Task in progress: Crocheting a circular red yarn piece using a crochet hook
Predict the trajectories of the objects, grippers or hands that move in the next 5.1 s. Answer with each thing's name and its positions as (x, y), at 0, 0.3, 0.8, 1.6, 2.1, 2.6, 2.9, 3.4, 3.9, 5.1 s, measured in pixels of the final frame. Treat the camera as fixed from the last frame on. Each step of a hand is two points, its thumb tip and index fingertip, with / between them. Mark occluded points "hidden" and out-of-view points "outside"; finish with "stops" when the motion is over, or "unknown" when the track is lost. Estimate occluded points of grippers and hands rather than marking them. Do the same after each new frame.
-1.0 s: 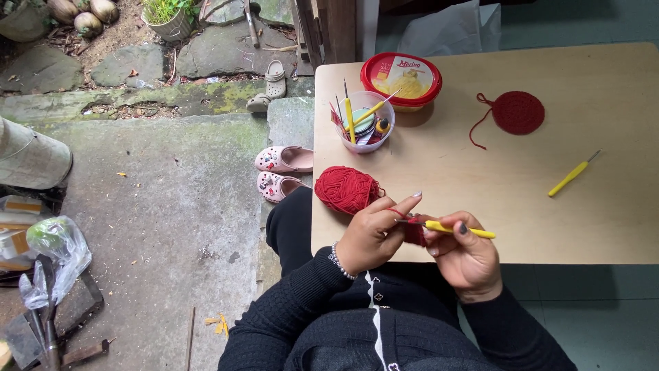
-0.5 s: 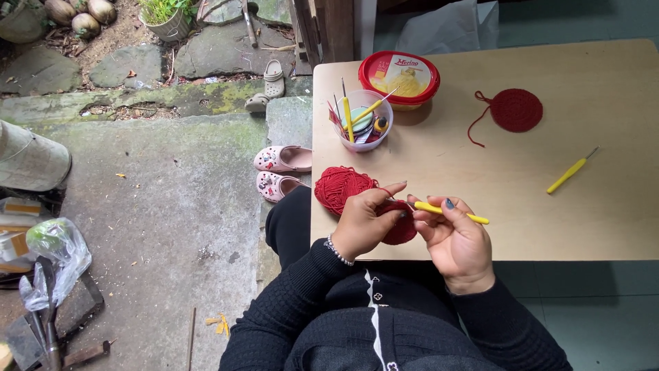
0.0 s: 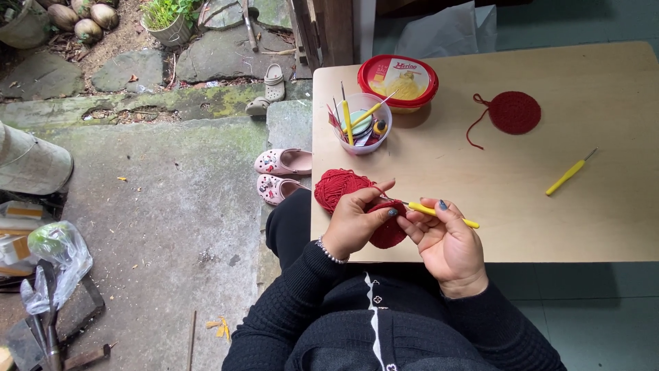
yellow-handled crochet hook: (432, 211) (426, 215) (417, 213) (430, 211) (432, 216) (426, 210) (437, 218) (463, 231) (461, 226) (447, 221)
unfinished red crochet circle: (388, 226) (388, 222) (386, 222) (392, 221) (388, 220) (393, 205) (392, 223) (386, 236) (397, 228) (398, 226)
left hand: (397, 210)/(393, 181) (389, 210)/(380, 167) (394, 211)/(373, 161) (385, 213)/(384, 161) (402, 211)/(373, 152) (392, 194)/(345, 153) (402, 208)/(373, 149) (394, 227)/(386, 161) (404, 234)/(400, 166) (407, 216)/(389, 159)
right hand: (442, 205)/(428, 201) (433, 211)/(423, 205) (429, 212)/(420, 204) (440, 209)/(429, 201) (441, 214)/(431, 206) (435, 211)/(426, 201) (447, 225)/(437, 213) (458, 244)/(449, 235) (464, 228)/(450, 224) (453, 229)/(443, 218)

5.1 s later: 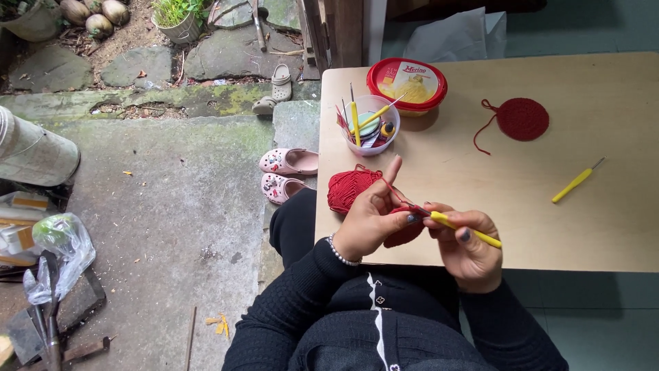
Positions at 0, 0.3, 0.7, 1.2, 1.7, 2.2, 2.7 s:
yellow-handled crochet hook: (454, 225) (478, 236) (479, 242) (462, 221) (449, 224) (454, 216) (447, 221)
unfinished red crochet circle: (405, 228) (398, 242) (398, 235) (407, 223) (399, 237) (404, 229) (400, 228)
left hand: (414, 218)/(397, 161) (405, 232)/(402, 167) (398, 243)/(411, 177) (410, 224)/(415, 173) (412, 226)/(383, 156) (413, 226)/(392, 159) (407, 218)/(385, 159)
right hand: (461, 232)/(450, 222) (475, 248)/(462, 239) (483, 252)/(465, 248) (470, 219)/(455, 215) (455, 222)/(443, 216) (466, 213)/(452, 207) (452, 219)/(440, 214)

